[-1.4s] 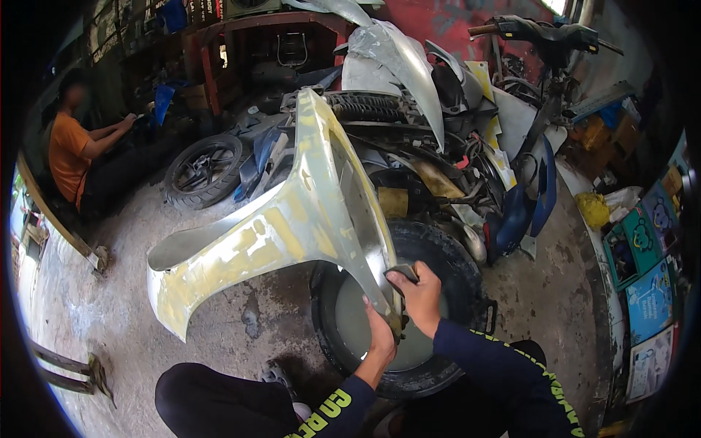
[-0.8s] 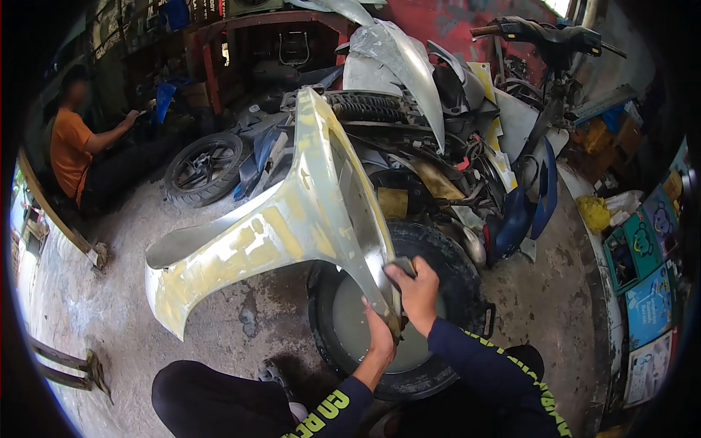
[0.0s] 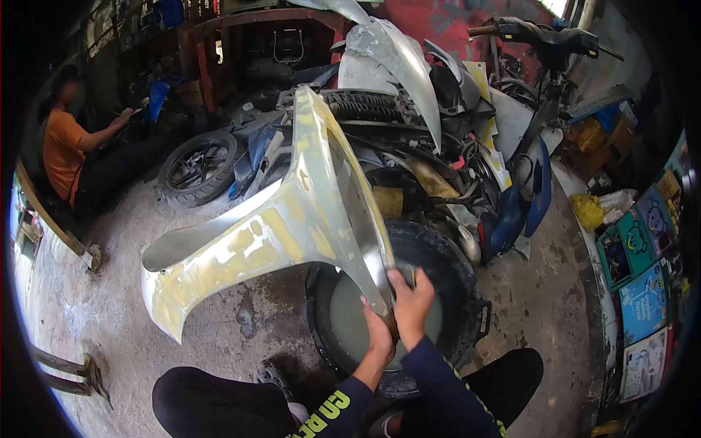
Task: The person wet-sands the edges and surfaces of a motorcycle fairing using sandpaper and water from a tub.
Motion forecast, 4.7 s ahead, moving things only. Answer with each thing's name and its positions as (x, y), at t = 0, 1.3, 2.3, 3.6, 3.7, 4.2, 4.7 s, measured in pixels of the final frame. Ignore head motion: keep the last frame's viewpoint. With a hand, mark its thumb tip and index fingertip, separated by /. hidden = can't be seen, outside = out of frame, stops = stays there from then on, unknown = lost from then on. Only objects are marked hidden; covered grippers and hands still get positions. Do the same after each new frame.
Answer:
dark grey sandpaper piece: (403, 270) (397, 248) (403, 281) (394, 264) (389, 217) (384, 206) (375, 189)
left hand: (360, 296)/(381, 283) (360, 297)/(380, 285) (360, 295)/(380, 282) (354, 299)/(378, 289) (361, 298)/(386, 291) stops
right hand: (392, 263)/(401, 272) (390, 251)/(401, 263) (392, 273)/(409, 283) (382, 257)/(404, 266) (377, 222)/(400, 233) (375, 213)/(396, 222) (366, 198)/(387, 204)

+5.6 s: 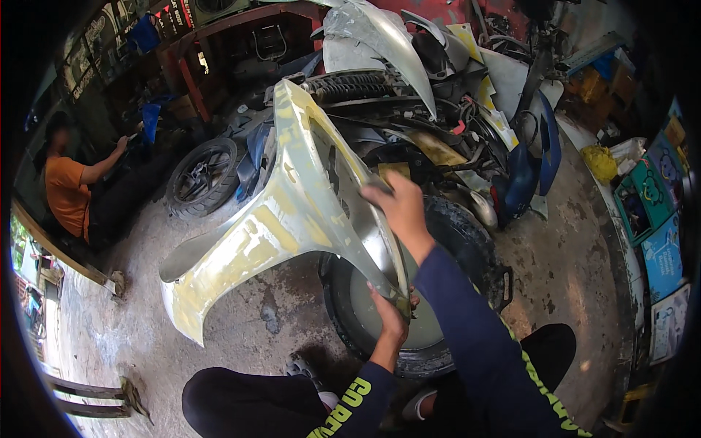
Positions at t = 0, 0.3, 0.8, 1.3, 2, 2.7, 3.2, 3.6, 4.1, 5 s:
dark grey sandpaper piece: (378, 184) (396, 243) (396, 250) (412, 282) (422, 312) (424, 291) (426, 291) (423, 303) (443, 290) (421, 314)
left hand: (369, 280)/(403, 271) (359, 281)/(394, 271) (366, 279)/(395, 266) (368, 278)/(391, 261) (372, 272)/(404, 259) (372, 274)/(403, 261) (374, 273)/(404, 261) (373, 274)/(403, 261) (373, 270)/(415, 264) (370, 273)/(403, 261)
right hand: (369, 193)/(391, 194) (381, 238)/(400, 239) (388, 250)/(409, 251) (398, 274)/(418, 280) (413, 303)/(424, 310) (416, 291)/(427, 288) (416, 292)/(428, 287) (414, 293)/(421, 291) (442, 291)/(446, 284) (422, 313)/(423, 296)

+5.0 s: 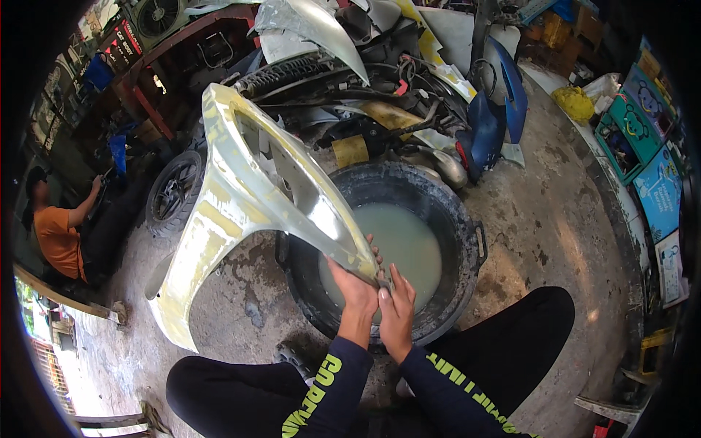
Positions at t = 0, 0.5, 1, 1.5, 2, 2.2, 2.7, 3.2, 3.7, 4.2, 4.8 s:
yellow and grey motorcycle fairing: (238, 196) (244, 188) (249, 188) (256, 191) stops
dark grey sandpaper piece: (387, 284) (378, 263) (369, 261) (377, 269) (375, 243) (376, 263) (369, 249) (354, 243) (361, 255) (367, 268) (358, 260)
left hand: (327, 250)/(360, 232) (331, 248)/(365, 229) (337, 247)/(375, 232) (335, 250)/(372, 233) (334, 249)/(372, 229) (336, 249)/(374, 232) (335, 248)/(373, 230) (338, 252)/(371, 236) (339, 249)/(368, 231) (337, 249)/(376, 235) (338, 256)/(374, 239)
right hand: (386, 283)/(387, 265) (376, 276)/(376, 254) (368, 282)/(368, 255) (376, 269)/(370, 251) (374, 251)/(367, 235) (372, 267)/(367, 253) (371, 260)/(366, 246) (352, 266)/(350, 243) (357, 264)/(357, 242) (365, 278)/(367, 256) (350, 274)/(353, 248)

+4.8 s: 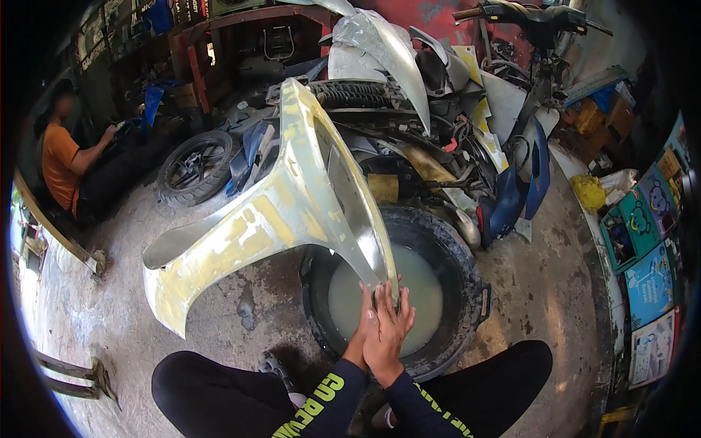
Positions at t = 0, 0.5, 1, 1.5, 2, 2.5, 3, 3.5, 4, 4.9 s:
dark grey sandpaper piece: (381, 292) (378, 285) (395, 268) (422, 280) (377, 288) (384, 280) (387, 294) (386, 294) (382, 285) (388, 280)
right hand: (370, 304)/(378, 281) (369, 299)/(375, 274) (388, 284)/(392, 262) (422, 281)/(418, 269) (377, 301)/(379, 279) (380, 298)/(384, 279) (377, 303)/(379, 284) (377, 299)/(379, 282) (379, 290)/(382, 272) (382, 293)/(385, 274)

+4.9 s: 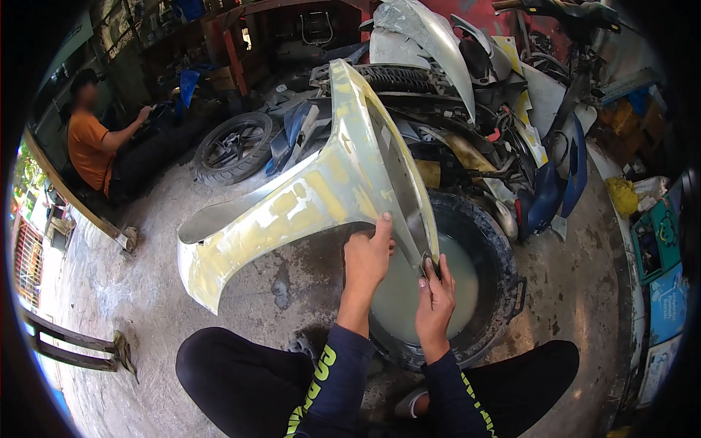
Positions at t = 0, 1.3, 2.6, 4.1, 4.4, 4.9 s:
yellow and grey motorcycle fairing: (335, 178) (338, 178) (340, 174) (337, 177) (335, 173) (318, 175)
dark grey sandpaper piece: (430, 266) (452, 272) (441, 234) (414, 200) (430, 266) (427, 295)
left hand: (385, 211)/(384, 241) (405, 237)/(395, 237) (398, 247)/(424, 239) (391, 250)/(419, 243) (391, 251)/(420, 241) (392, 260)/(424, 254)
right hand: (424, 278)/(428, 259) (452, 278)/(455, 264) (455, 227)/(436, 218) (422, 217)/(412, 193) (442, 283)/(433, 260) (441, 293)/(439, 287)

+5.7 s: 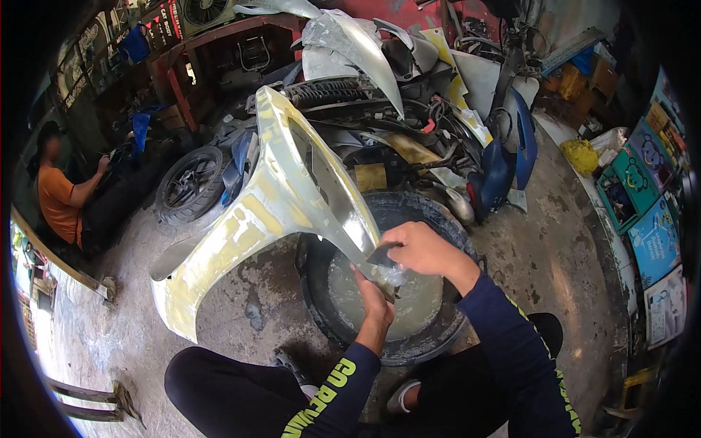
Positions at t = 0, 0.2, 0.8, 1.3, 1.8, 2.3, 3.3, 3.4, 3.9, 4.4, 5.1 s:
dark grey sandpaper piece: (384, 255) (378, 255) (404, 304) (399, 245) (371, 230) (408, 283) (339, 219) (357, 231) (418, 298) (396, 265) (416, 291)
left hand: (349, 264)/(376, 251) (346, 259)/(369, 245) (350, 259)/(365, 248) (344, 242)/(359, 231) (365, 236)/(369, 235) (341, 245)/(361, 237) (343, 257)/(363, 246) (351, 262)/(372, 253) (387, 277)/(393, 279) (379, 271)/(391, 273) (382, 271)/(392, 269)
right hand: (394, 252)/(384, 247) (387, 253)/(376, 249) (407, 298)/(409, 297) (398, 240)/(393, 239) (376, 227)/(379, 217) (413, 278)/(412, 270) (350, 212)/(333, 206) (370, 221)/(355, 216) (416, 290)/(413, 285) (403, 256)/(392, 253) (418, 282)/(417, 277)

